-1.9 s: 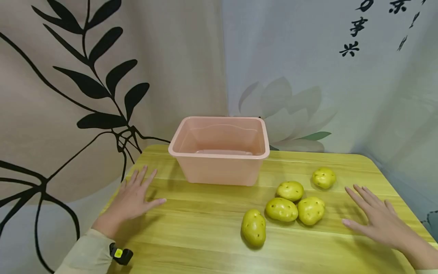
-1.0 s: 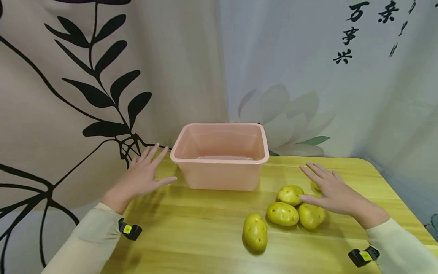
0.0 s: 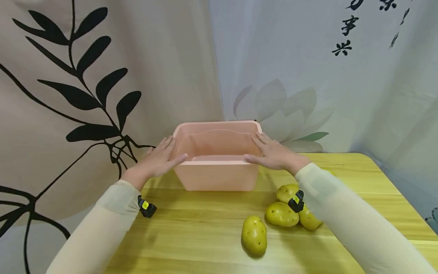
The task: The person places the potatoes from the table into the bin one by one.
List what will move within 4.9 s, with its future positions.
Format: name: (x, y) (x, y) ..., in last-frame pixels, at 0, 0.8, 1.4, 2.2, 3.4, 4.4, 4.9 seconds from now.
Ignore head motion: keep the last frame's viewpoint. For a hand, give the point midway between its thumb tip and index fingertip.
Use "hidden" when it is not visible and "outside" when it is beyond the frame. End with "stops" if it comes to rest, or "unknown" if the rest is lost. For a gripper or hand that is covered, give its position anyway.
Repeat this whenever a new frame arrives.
pink plastic bin: (217, 155) (213, 158) (205, 166) (200, 175) (201, 183) (204, 188) (204, 191)
left hand: (176, 146) (171, 152) (165, 166) (183, 191) (228, 211) (172, 161) unknown
right hand: (244, 145) (243, 147) (237, 148) (231, 145) (227, 141) (232, 161) (234, 158)

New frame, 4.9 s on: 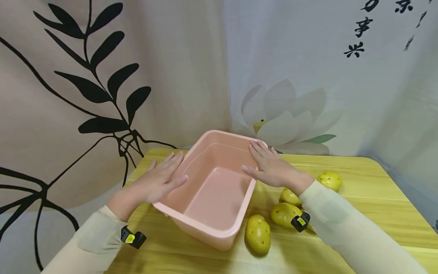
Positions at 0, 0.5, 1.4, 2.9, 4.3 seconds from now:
pink plastic bin: (211, 188) (210, 191) (211, 195) (208, 197) hidden
right hand: (242, 156) (240, 153) (233, 152) (232, 153) (313, 192)

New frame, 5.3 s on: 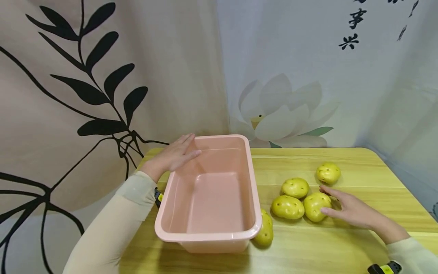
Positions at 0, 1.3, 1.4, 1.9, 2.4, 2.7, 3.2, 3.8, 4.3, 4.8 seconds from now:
yellow potato: (317, 207) (315, 207) (316, 207) (316, 206) (319, 201) (321, 195) (318, 192) (307, 184) (301, 176) (292, 170)
right hand: (316, 197) (306, 200) (306, 199) (306, 201) (310, 194) (313, 187) (306, 181) (295, 174) (289, 168) (282, 165)

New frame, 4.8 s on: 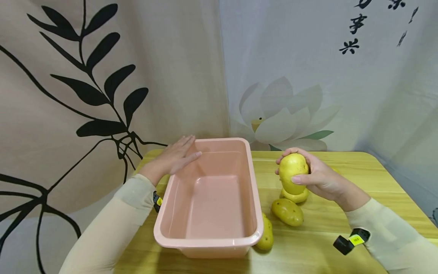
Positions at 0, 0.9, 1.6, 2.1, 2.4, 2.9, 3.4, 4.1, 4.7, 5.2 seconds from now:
yellow potato: (294, 174) (262, 172) (227, 172) (219, 182) (213, 192) (206, 206) (214, 205) (209, 203) (231, 206) (231, 206)
right hand: (283, 168) (245, 166) (213, 167) (206, 179) (198, 187) (191, 204) (193, 212) (191, 212) (188, 213) (188, 210)

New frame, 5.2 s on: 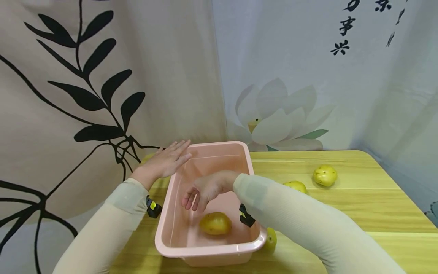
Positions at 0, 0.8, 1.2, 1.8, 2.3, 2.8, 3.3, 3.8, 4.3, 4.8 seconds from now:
pink plastic bin: (211, 202) (212, 202) (212, 202) (215, 203) (226, 205) stops
right hand: (187, 211) (209, 174) (234, 173) (240, 175) (251, 177) (259, 178) (291, 182) (299, 186) (295, 188) (287, 191)

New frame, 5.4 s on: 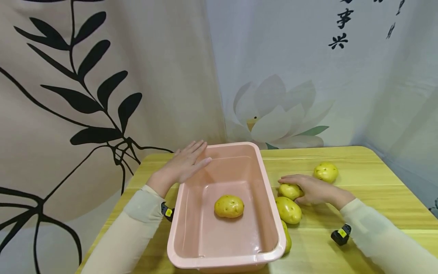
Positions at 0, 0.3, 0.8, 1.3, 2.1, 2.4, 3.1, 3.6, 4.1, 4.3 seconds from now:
yellow potato: (292, 191) (295, 192) (306, 196) (308, 197) (305, 196) (304, 194) (302, 181) (302, 179) (299, 174) (299, 172)
right hand: (283, 191) (287, 192) (296, 196) (299, 197) (292, 198) (291, 195) (288, 180) (288, 172) (288, 166) (286, 163)

